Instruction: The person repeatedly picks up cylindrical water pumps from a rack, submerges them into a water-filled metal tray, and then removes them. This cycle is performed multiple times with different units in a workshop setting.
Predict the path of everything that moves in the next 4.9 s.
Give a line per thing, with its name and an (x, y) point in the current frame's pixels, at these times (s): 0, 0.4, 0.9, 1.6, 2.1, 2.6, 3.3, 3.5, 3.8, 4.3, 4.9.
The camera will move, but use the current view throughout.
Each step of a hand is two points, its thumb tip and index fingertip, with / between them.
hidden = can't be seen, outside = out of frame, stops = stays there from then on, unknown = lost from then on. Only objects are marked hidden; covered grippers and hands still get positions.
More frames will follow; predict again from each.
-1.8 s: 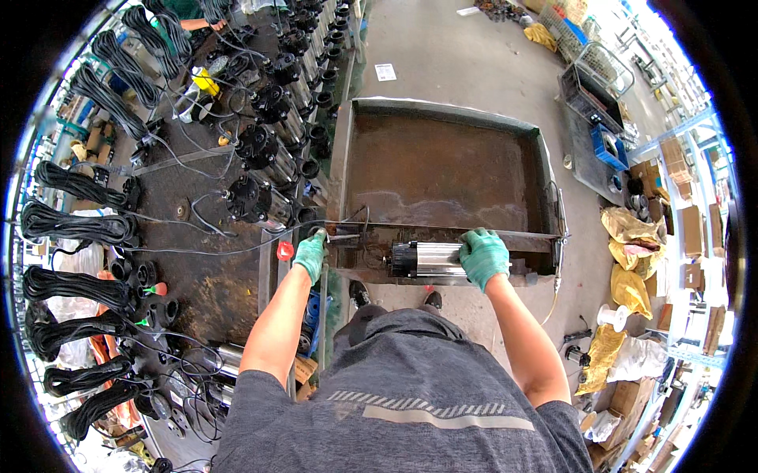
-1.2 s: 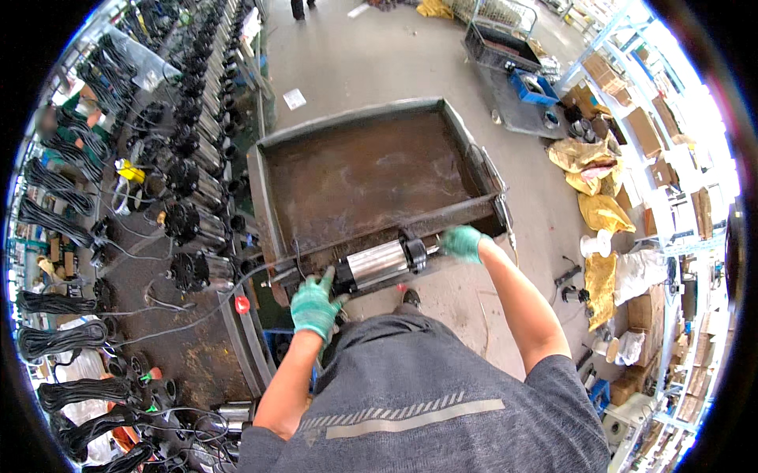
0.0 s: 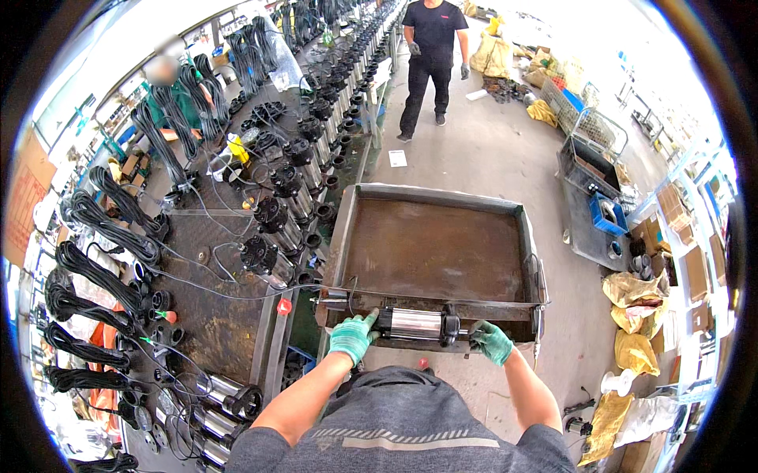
steel and black cylindrical water pump: (415, 324) (414, 323) (418, 323) (414, 324) (417, 326) (480, 316) (469, 317) (467, 316) (434, 321) (439, 322) (469, 320)
metal T-handle test rod: (469, 333) (469, 332) (472, 332) (470, 332) (496, 324) (532, 326) hidden hidden hidden hidden hidden
left hand: (375, 335)/(375, 310) (376, 335)/(375, 311) (377, 335)/(370, 309) (365, 287)/(362, 286) (333, 309)/(343, 322) (406, 280)/(426, 294) (415, 288)/(435, 299) (410, 287)/(429, 297) (323, 279)/(340, 288) (329, 290)/(351, 298) (398, 287)/(414, 301)
right hand: (473, 333)/(471, 328) (473, 337)/(467, 330) (475, 329)/(476, 337) (470, 340)/(463, 333) (501, 331)/(498, 326) (530, 338)/(533, 333) (491, 323)/(495, 318) (488, 321)/(494, 317) (478, 322)/(488, 318) (476, 325)/(483, 321) (487, 327)/(490, 323)

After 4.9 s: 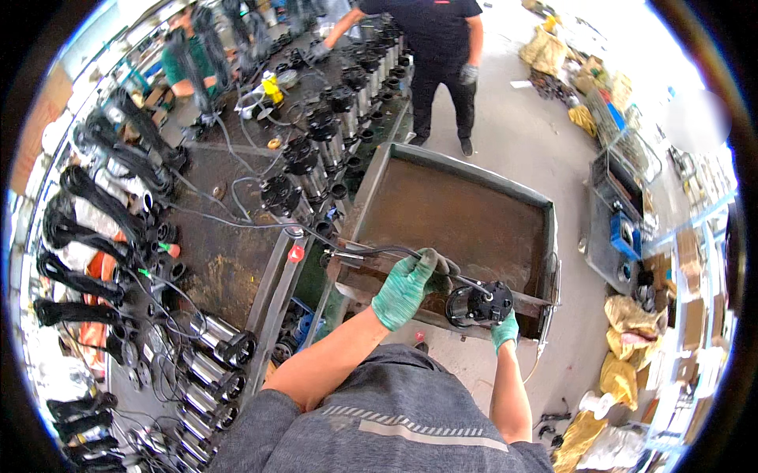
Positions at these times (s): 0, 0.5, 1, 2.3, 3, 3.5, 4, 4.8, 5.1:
steel and black cylindrical water pump: (482, 304) (364, 289) (237, 295) (229, 300) stops
steel and black cylindrical water pump: (288, 201) (288, 201) (288, 201) (318, 256) (421, 296) (418, 293) (416, 289) stops
metal T-handle test rod: hidden hidden hidden hidden hidden hidden (535, 329) (470, 312) (470, 312)
left hand: (429, 255)/(442, 272) (247, 257)/(269, 268) (187, 259)/(191, 261) (259, 220)/(271, 245) (364, 274)/(364, 287) (390, 299)/(374, 274) stops
right hand: (495, 315)/(498, 311) (430, 300)/(417, 293) (250, 309)/(251, 308) (376, 300)/(381, 283) (458, 302)/(467, 289) (483, 312)/(496, 303) (532, 334)/(536, 332) (477, 318)/(473, 311) (477, 317)/(473, 310)

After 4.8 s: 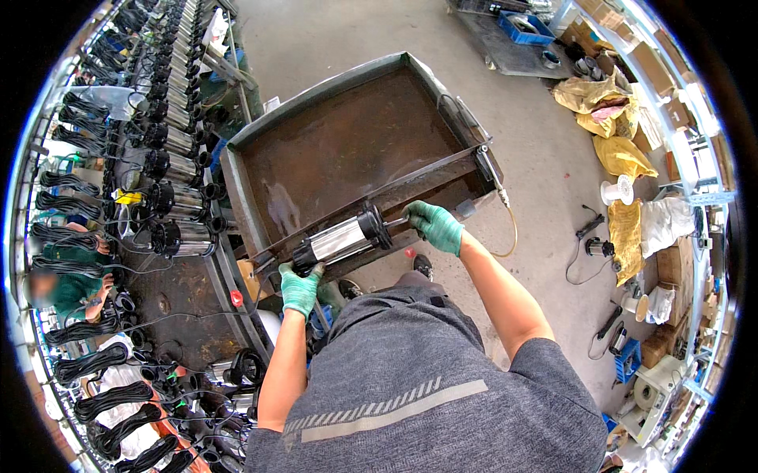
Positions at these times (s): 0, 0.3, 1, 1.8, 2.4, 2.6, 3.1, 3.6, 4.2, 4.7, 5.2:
pneumatic air gun with hose: (494, 175) (494, 175) (494, 175) (494, 175) (494, 175) (494, 175) (494, 175) (494, 175) (494, 175) (486, 164) (460, 215)
right hand: (411, 221)/(404, 217) (410, 220)/(403, 216) (403, 211)/(405, 214) (406, 201)/(402, 215) (413, 212)/(410, 219) (407, 204)/(415, 221) (405, 207)/(405, 216) (410, 221)/(407, 217) (402, 203)/(405, 220) (478, 177)/(494, 172) (437, 191)/(434, 194)

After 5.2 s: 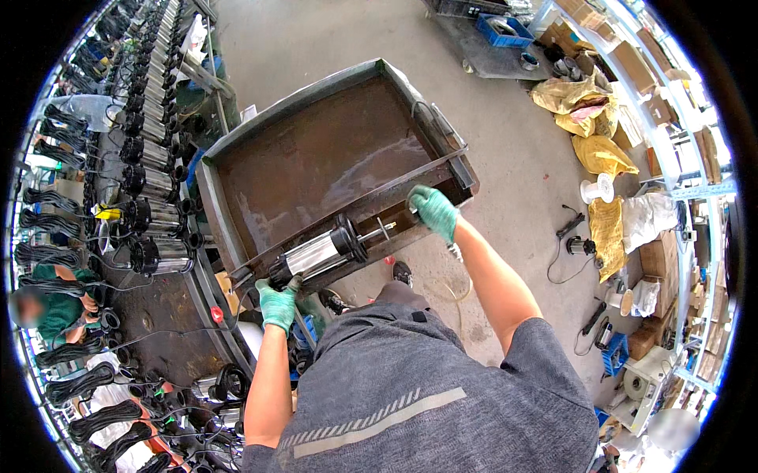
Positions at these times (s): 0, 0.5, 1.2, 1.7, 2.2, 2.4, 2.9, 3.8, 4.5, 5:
pneumatic air gun with hose: (436, 225) (415, 240) (416, 238) (464, 172) (467, 180) stops
metal T-handle test rod: (242, 280) (242, 280) (242, 280) (242, 280) (242, 280) (242, 282) (251, 281) (271, 281) (268, 282) (253, 275)
left hand: (299, 278)/(274, 277) (300, 278)/(272, 277) (299, 279)/(273, 279) (300, 278)/(274, 276) (284, 280)/(268, 279) (240, 290)/(233, 281) (245, 290)/(242, 287) (255, 278)/(266, 281) (261, 290)/(262, 276) (252, 281)/(247, 268)
right hand: (412, 200)/(409, 204) (397, 214)/(390, 220) (398, 216)/(393, 215) (463, 162)/(465, 162) (398, 181)/(403, 174) (331, 222)/(338, 215) (332, 221)/(337, 218) (334, 219)/(339, 215) (332, 221)/(338, 218) (317, 226)/(326, 221)

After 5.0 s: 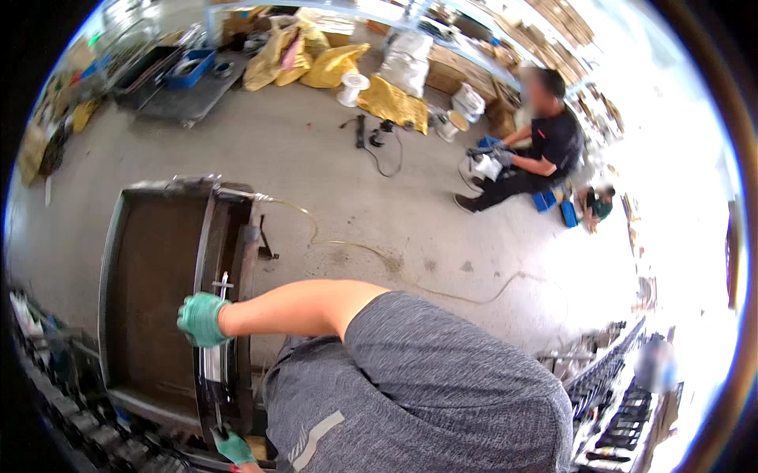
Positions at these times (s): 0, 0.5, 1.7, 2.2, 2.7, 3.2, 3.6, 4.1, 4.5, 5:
metal T-handle test rod: (219, 420) (212, 427) (216, 435) (216, 433) (216, 432) (216, 427) (215, 425) (212, 423) (218, 423) (223, 424)
left hand: (224, 424)/(212, 421) (211, 423)/(207, 417) (211, 440)/(205, 433) (214, 438)/(217, 430) (222, 433)/(220, 435) (217, 428)/(217, 428) (217, 423)/(216, 422) (217, 419)/(215, 416) (227, 431)/(223, 428) (212, 422)/(227, 410)
right hand: (195, 337)/(197, 328) (189, 345)/(189, 336) (190, 352)/(187, 343) (190, 348)/(189, 338) (191, 349)/(190, 339) (192, 348)/(192, 337) (192, 346)/(191, 337) (194, 345)/(187, 335) (196, 344)/(190, 333) (203, 334)/(202, 329)

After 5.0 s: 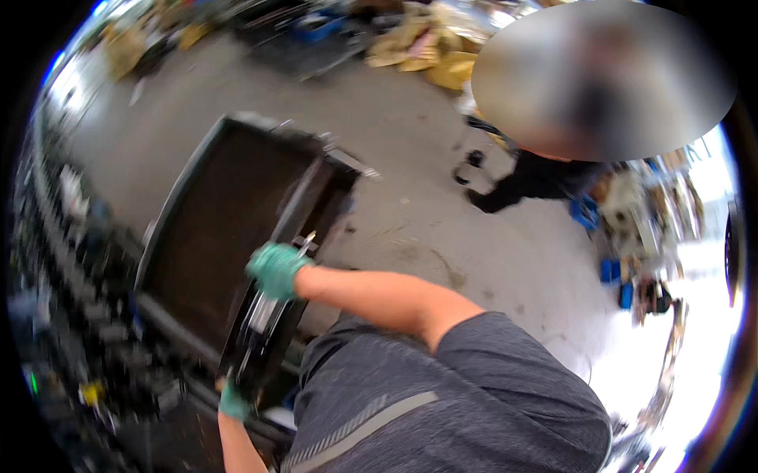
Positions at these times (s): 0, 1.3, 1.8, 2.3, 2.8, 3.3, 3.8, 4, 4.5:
steel and black cylindrical water pump: (264, 310) (266, 307) (266, 309) (266, 309) (269, 312) (264, 316) (256, 322) (255, 323) (233, 345)
pneumatic air gun with hose: (351, 161) (351, 161) (348, 174) (268, 352) (261, 397) (254, 395) (256, 393) (256, 392) (259, 299)
left hand: (231, 362)/(251, 356) (250, 374)/(229, 372) (270, 376)/(251, 375) (237, 357)/(236, 344) (228, 386)/(240, 383) (230, 372)/(243, 375) (235, 371)/(248, 373) (233, 375)/(245, 375) (214, 298)/(229, 281)
right hand: (266, 281)/(265, 276) (264, 261)/(261, 251) (344, 175)/(344, 181) (306, 348)/(287, 342) (265, 281)/(262, 274) (266, 274)/(263, 272) (266, 281)/(261, 275) (268, 286)/(262, 278) (307, 303)/(287, 287)

